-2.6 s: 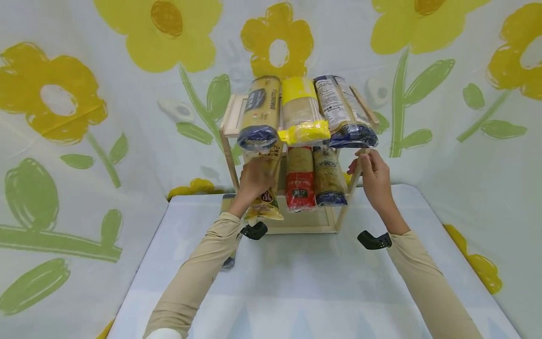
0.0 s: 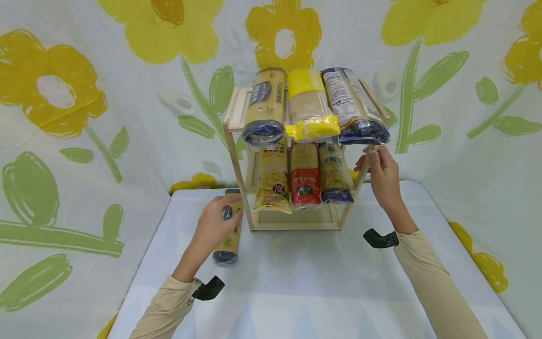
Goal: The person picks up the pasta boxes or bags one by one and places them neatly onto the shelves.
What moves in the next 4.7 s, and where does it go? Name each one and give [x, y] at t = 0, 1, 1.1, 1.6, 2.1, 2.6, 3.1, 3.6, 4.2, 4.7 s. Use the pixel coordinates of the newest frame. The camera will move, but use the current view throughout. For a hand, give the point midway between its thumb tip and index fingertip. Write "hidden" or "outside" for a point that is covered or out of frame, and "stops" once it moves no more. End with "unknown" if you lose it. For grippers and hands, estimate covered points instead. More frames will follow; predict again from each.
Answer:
spaghetti pack with dark blue ends: [229, 226] [229, 226] [229, 226] [230, 226] [230, 224] [228, 223] [226, 227] [222, 237] [221, 255] [221, 272]
left hand: [240, 207] [227, 229] [226, 230] [228, 235] [231, 230] [227, 226] [222, 229] [216, 243] [215, 264] [215, 282]

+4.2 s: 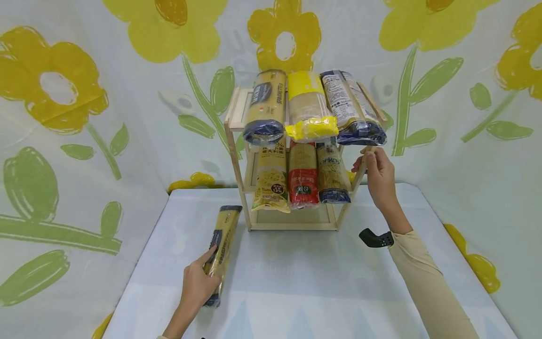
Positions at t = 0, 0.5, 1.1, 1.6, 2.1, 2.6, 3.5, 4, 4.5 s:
spaghetti pack with dark blue ends: [220, 252] [219, 269] [237, 279] [252, 267] [259, 246] [260, 235] [265, 217] stops
left hand: [213, 262] [213, 280] [228, 293] [242, 278] [253, 253] [255, 240] [266, 212] stops

